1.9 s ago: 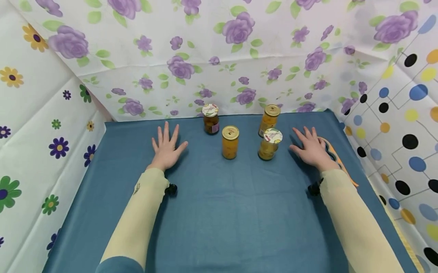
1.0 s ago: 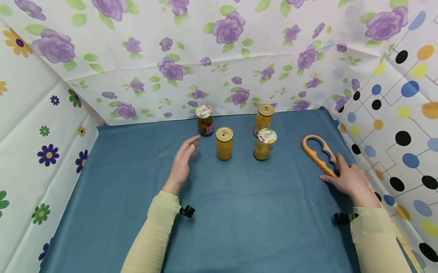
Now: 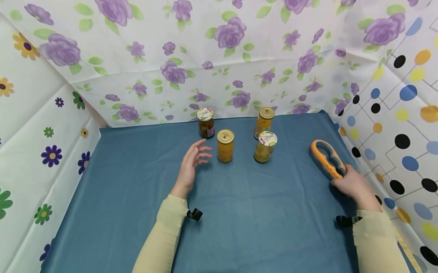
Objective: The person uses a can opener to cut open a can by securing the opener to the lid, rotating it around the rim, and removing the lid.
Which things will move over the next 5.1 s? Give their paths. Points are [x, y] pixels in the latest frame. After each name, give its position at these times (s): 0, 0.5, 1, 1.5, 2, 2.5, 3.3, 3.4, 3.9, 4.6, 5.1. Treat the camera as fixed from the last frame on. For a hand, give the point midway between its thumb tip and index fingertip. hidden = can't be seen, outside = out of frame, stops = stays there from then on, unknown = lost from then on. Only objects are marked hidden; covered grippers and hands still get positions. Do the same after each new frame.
orange and gray jar opener: [329, 162] [339, 156] [338, 154] [339, 151] [331, 145] [286, 141] [231, 151] [230, 152] [229, 152] [229, 165] [231, 171]
glass jar of orange fruit: [225, 150] [225, 150] [225, 150] [225, 148] [224, 148] [223, 154] [230, 165] [230, 166] [229, 166] [229, 170] [230, 176]
gold metal lid: [225, 136] [225, 136] [225, 136] [225, 137] [224, 140] [223, 143] [236, 154] [235, 155] [235, 154] [236, 166] [238, 172]
left hand: [200, 143] [203, 141] [212, 141] [227, 145] [229, 144] [229, 152] [234, 165] [235, 164] [236, 164] [239, 171] [241, 182]
right hand: [333, 173] [336, 170] [325, 168] [316, 163] [308, 158] [276, 160] [244, 153] [239, 155] [237, 158] [239, 163] [242, 167]

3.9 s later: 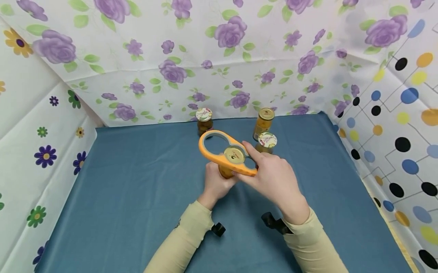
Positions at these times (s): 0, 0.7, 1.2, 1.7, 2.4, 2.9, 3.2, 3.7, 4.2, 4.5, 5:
orange and gray jar opener: [229, 154] [229, 167] [230, 173] stops
glass jar of orange fruit: [228, 168] [229, 172] [230, 178] [229, 179] [229, 178] [229, 178] [227, 178] [208, 172] [172, 167] [151, 162] [138, 161]
gold metal lid: [234, 155] [235, 168] [237, 174] [236, 176] [236, 175] [236, 175] [237, 175] [238, 175] [237, 175] stops
left hand: [236, 166] [238, 173] [240, 184] [239, 185] [240, 186] [241, 186] [241, 181] [215, 174] [181, 166] [161, 160] [146, 156]
right hand: [236, 159] [238, 165] [241, 169] [240, 170] [239, 171] [238, 175] stops

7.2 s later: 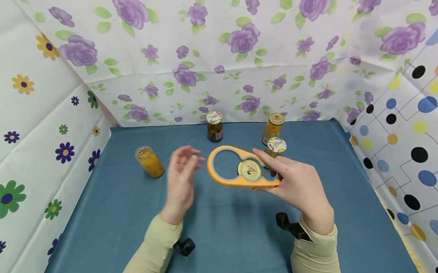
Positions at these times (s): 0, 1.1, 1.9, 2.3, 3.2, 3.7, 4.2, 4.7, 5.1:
orange and gray jar opener: [243, 168] [235, 180] [239, 178] stops
gold metal lid: [250, 170] [241, 181] [227, 180] [189, 182] [151, 196] [149, 189] stops
left hand: [192, 152] [239, 171] [226, 173] [192, 180] [157, 190] [154, 184] stops
right hand: [251, 172] [245, 180] [248, 178] stops

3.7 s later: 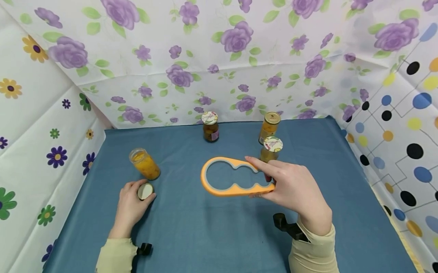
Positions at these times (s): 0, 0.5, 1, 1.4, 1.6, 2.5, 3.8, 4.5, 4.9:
orange and gray jar opener: [237, 177] [236, 178] [236, 178] [236, 178] [236, 178] [236, 178] [241, 173] [262, 150] [284, 141]
left hand: [150, 186] [151, 184] [151, 184] [151, 184] [151, 184] [150, 183] [145, 164] [237, 154] [266, 149]
right hand: [246, 179] [244, 180] [245, 179] [245, 179] [245, 179] [245, 180] [251, 173] [271, 153] [293, 145]

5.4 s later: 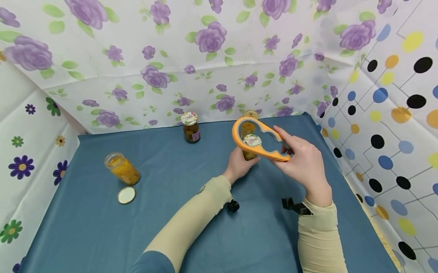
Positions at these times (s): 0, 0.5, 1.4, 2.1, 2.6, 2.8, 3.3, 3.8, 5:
orange and gray jar opener: [260, 140] [253, 140] [209, 162] [202, 163] [202, 164] [203, 164] [204, 165] [206, 168] [206, 178]
glass jar of yellow-green fruit: [250, 152] [240, 147] [204, 176] [203, 177] [203, 177] [203, 177] [205, 179] [206, 181] [206, 189]
white patterned lid: [252, 141] [240, 136] [206, 165] [206, 166] [207, 166] [207, 166] [208, 167] [209, 169] [208, 179]
left hand: [252, 150] [246, 144] [210, 169] [211, 169] [210, 168] [211, 169] [213, 171] [216, 173] [215, 189]
right hand: [268, 143] [261, 144] [219, 161] [215, 158] [214, 160] [214, 160] [213, 167] [215, 174] [216, 183]

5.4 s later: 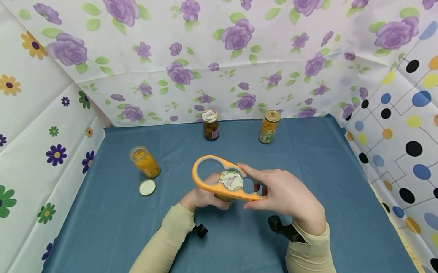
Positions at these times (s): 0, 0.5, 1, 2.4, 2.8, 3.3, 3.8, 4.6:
orange and gray jar opener: [227, 180] [224, 186] [225, 188] [220, 193] [221, 183] [222, 182] [222, 180] [224, 179]
glass jar of yellow-green fruit: [227, 190] [225, 195] [225, 196] [221, 202] [221, 195] [216, 187] [208, 180] [194, 172]
white patterned lid: [231, 180] [229, 186] [230, 189] [225, 192] [226, 184] [227, 183] stops
left hand: [232, 195] [228, 202] [230, 202] [225, 206] [226, 197] [228, 190] [217, 184] [202, 168]
right hand: [237, 185] [235, 190] [237, 190] [233, 193] [235, 188] [236, 186] stops

